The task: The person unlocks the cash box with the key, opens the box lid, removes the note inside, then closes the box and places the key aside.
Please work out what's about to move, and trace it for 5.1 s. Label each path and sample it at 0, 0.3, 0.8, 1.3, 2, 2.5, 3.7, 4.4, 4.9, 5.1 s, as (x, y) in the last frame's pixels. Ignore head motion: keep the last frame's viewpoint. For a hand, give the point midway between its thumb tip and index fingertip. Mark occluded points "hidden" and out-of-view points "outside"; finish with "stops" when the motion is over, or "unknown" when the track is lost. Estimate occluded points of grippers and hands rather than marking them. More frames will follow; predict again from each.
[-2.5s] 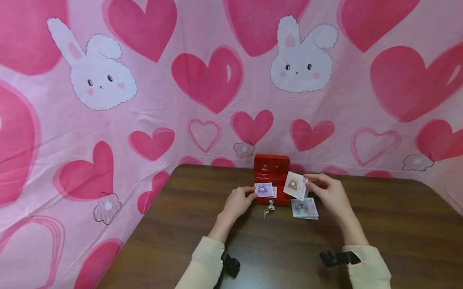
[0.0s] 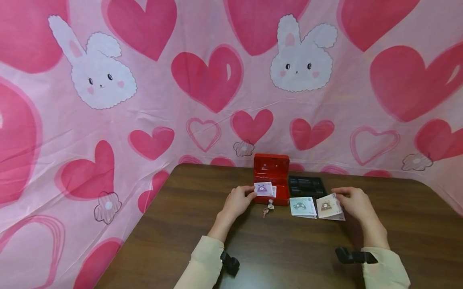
right hand: (338, 195) (336, 195) (318, 190) (305, 191) (293, 194) (282, 191) (271, 194) (268, 191) (272, 189) (275, 187)

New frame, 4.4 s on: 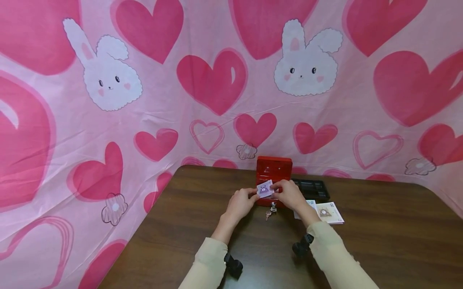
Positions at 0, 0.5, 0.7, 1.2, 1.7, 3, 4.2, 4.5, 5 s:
purple folded banknote: (265, 189) (268, 188) (271, 186) (279, 186) (288, 187) (298, 205) (313, 230) stops
right hand: (272, 193) (275, 191) (279, 189) (287, 188) (296, 190) (308, 209) (324, 234) (316, 223) (309, 211)

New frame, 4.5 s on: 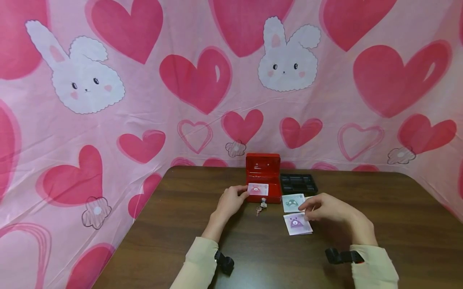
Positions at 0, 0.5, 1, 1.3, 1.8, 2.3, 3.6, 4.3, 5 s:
pink folded banknote: (258, 189) (258, 189) (258, 189) (258, 189) (258, 189) (256, 190) (256, 183) (266, 179) (278, 180)
right hand: (303, 216) (296, 205) (284, 192) (277, 187) (269, 188) (266, 191) (263, 183) (274, 180) (288, 179)

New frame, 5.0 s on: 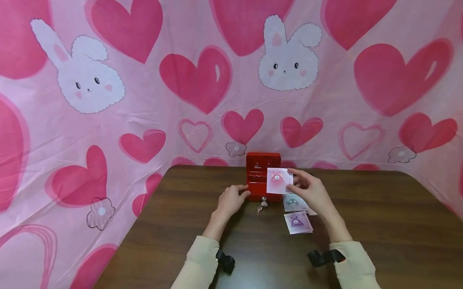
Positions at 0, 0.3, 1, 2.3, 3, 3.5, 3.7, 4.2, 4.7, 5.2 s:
pink folded banknote: (279, 181) (286, 183) (303, 195) (328, 222) stops
right hand: (289, 179) (295, 180) (312, 188) (332, 215) (333, 212) (329, 201) (327, 197) (318, 188) (314, 187) (314, 187)

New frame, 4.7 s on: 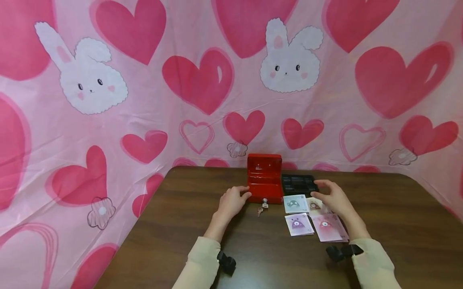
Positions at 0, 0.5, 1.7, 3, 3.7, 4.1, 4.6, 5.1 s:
black plastic coin tray: (300, 185) (300, 185) (298, 184) (299, 181) (285, 183) (274, 183) (267, 184) (264, 186)
right hand: (314, 189) (314, 189) (312, 192) (314, 188) (300, 191) (289, 191) (281, 192) (277, 193)

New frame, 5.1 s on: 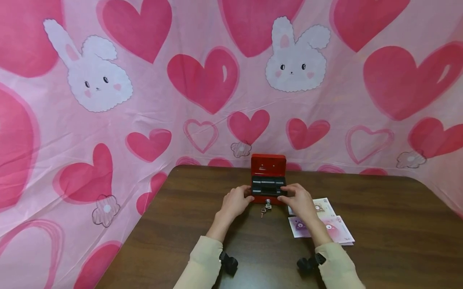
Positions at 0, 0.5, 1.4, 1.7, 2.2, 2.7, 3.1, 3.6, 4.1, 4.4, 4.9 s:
left hand: (253, 194) (253, 194) (252, 194) (252, 193) (251, 188) (251, 173) (254, 166) (255, 164) (254, 171) (253, 176) (251, 178)
right hand: (281, 194) (281, 194) (283, 193) (285, 192) (287, 185) (288, 173) (288, 166) (285, 167) (285, 173) (285, 178) (286, 180)

